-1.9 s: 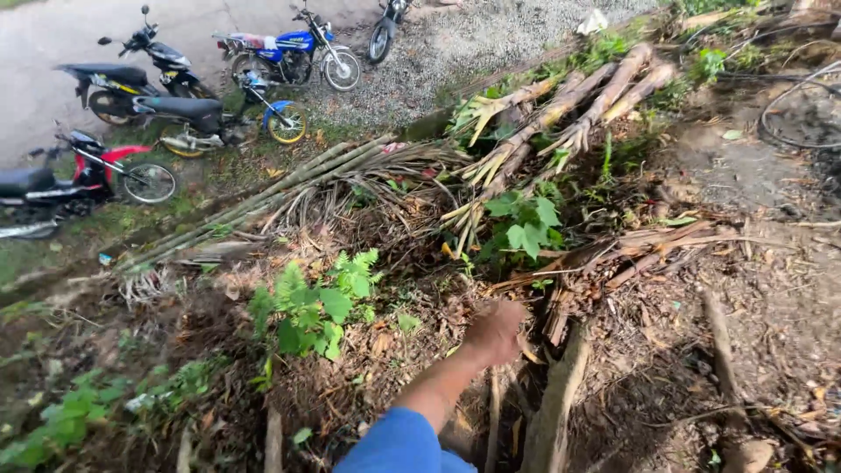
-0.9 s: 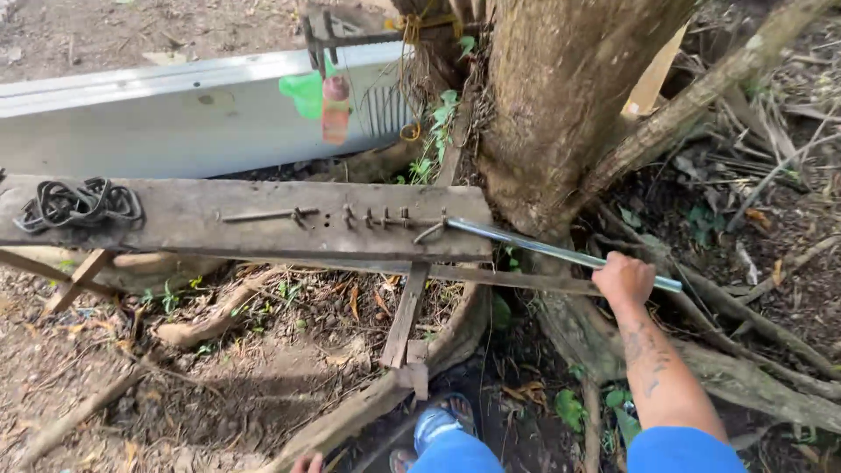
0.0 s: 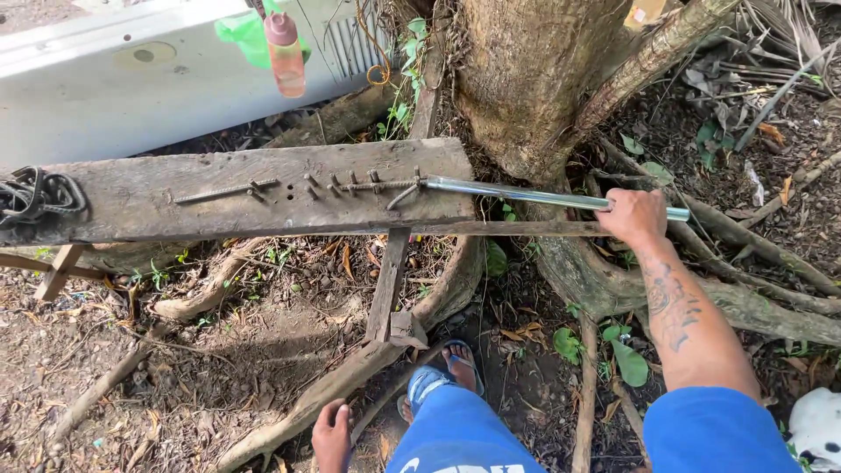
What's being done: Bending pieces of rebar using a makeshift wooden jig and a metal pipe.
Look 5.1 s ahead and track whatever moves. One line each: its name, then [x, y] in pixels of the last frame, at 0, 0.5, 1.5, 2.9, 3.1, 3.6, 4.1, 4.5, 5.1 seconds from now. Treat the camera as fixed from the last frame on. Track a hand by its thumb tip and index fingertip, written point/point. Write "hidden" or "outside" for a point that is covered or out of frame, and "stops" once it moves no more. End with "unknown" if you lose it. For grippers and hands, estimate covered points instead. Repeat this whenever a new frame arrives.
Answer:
shiny metal pipe: [557, 198] [565, 198] [549, 212] [552, 216] [546, 210] [536, 235] [524, 224] [524, 228] [515, 236]
bent rebar piece: [394, 187] [394, 187] [394, 187] [410, 208] [408, 207] [407, 205] [409, 200] [392, 198] [388, 199]
left hand: [345, 406]/[344, 400] [334, 415]/[334, 410] [371, 239]/[372, 222] [393, 206]/[401, 203] [391, 208]/[401, 203] [391, 206]/[399, 201] [388, 208]/[400, 197] [455, 223]/[467, 212] [586, 259]/[584, 259]
right hand: [596, 213]/[610, 217] [605, 205]/[620, 212] [596, 220]/[606, 224] [597, 216]/[608, 218] [590, 210]/[600, 210] [585, 244]/[596, 250] [602, 244]/[608, 241] [610, 243]/[614, 246] [612, 277]/[613, 279]

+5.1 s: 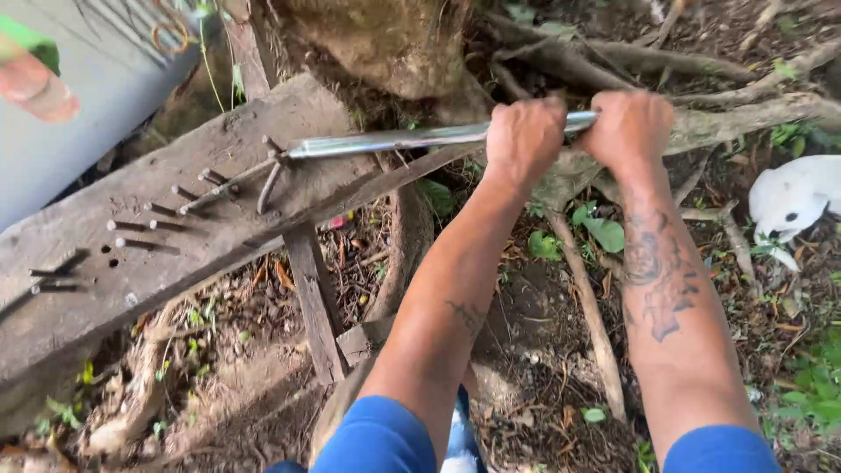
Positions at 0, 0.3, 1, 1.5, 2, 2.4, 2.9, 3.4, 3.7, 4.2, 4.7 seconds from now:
shiny metal pipe: [453, 135] [472, 169] [407, 236] [413, 217] [473, 288] [447, 269] [410, 242] [392, 223] [400, 223] [407, 225] [360, 255]
bent rebar piece: [252, 173] [258, 163] [249, 173] [256, 165] hidden hidden hidden hidden [207, 174] [175, 176] [154, 169]
left hand: [549, 116]/[546, 118] [569, 201]/[555, 206] [457, 317]/[468, 307] [459, 286]/[476, 271] [464, 290]/[484, 261] [476, 255]/[469, 231] [484, 326]/[493, 311] [498, 356]/[486, 341] [503, 371]/[505, 346] [497, 401]/[510, 385] [378, 459]/[397, 445]
right hand: [588, 123]/[591, 124] [609, 224]/[617, 226] [488, 344]/[501, 347] [499, 305]/[503, 299] [490, 262]/[476, 240] [473, 239]/[455, 231] [440, 252]/[436, 242] [427, 276]/[431, 261] [435, 292]/[442, 281] [439, 306]/[447, 293] [386, 347]/[397, 343]

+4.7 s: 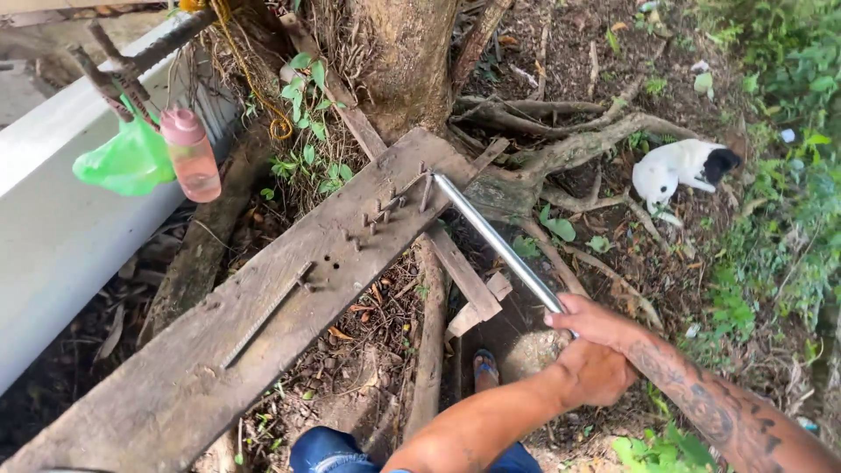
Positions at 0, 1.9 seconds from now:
shiny metal pipe: [506, 254] [436, 315]
bent rebar piece: [418, 184] [388, 200]
left hand: [615, 382]/[620, 366] [465, 427]/[439, 401]
right hand: [547, 321]/[550, 318] [416, 327]/[427, 343]

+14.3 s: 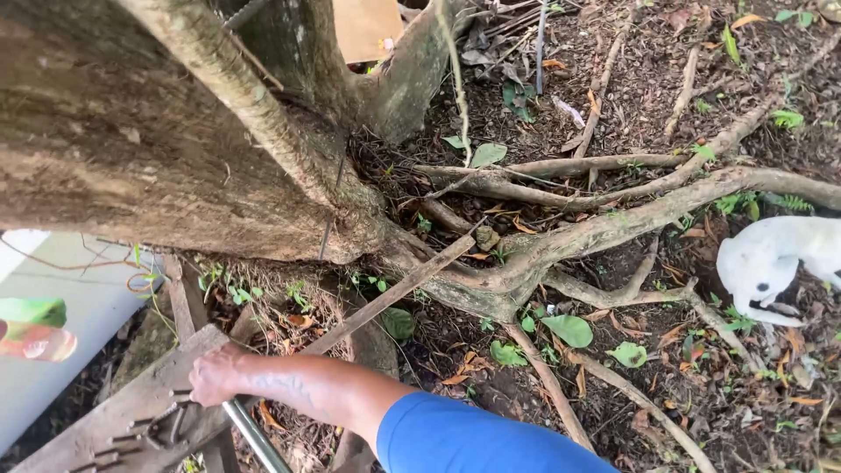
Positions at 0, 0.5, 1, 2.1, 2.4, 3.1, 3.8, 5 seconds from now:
shiny metal pipe: [267, 453] [290, 458] [325, 447] [363, 386] [369, 369] [329, 342] [341, 338] [238, 384]
bent rebar piece: [168, 418] [166, 405] [165, 409] [185, 397] [191, 402] [188, 380] [204, 368] [167, 426]
right hand: [199, 388]/[213, 389] [201, 378]/[216, 379] [212, 376]/[218, 376] [219, 365]/[233, 362] [215, 368]/[231, 360] [209, 351]/[210, 337] [214, 355]/[208, 337] [188, 397]/[164, 398]

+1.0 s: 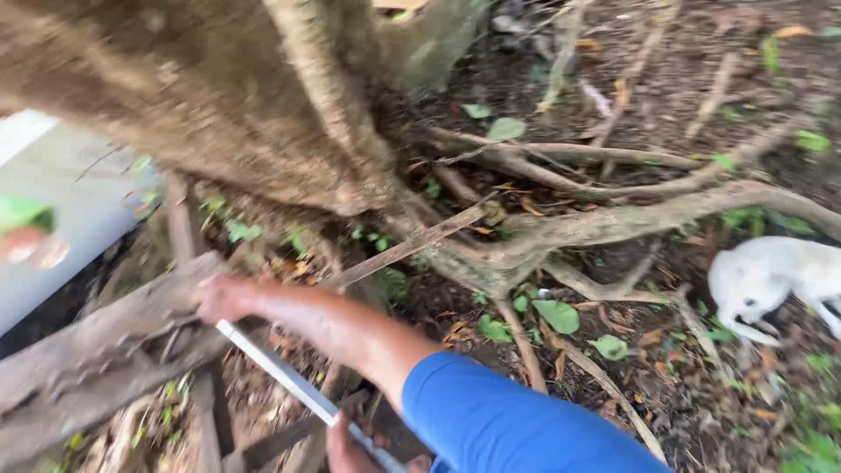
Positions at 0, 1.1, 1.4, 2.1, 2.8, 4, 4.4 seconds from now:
shiny metal pipe: [315, 401] [363, 351] [370, 335] [334, 300] [348, 299] [240, 325] [420, 329]
bent rebar piece: [164, 335] [185, 327] [190, 333] [190, 311] [207, 302] [164, 352] [176, 342]
left hand: [337, 416]/[352, 412] [372, 353]/[381, 343] [384, 334]/[388, 321] [398, 305]/[403, 294] [410, 308]/[415, 301] [362, 314]/[372, 300] [359, 325]/[372, 313]
right hand: [214, 311]/[219, 312] [222, 302]/[237, 302] [218, 304]/[235, 300] [214, 287]/[217, 273] [219, 292]/[215, 273] [188, 329]/[165, 325] [204, 334]/[190, 312]

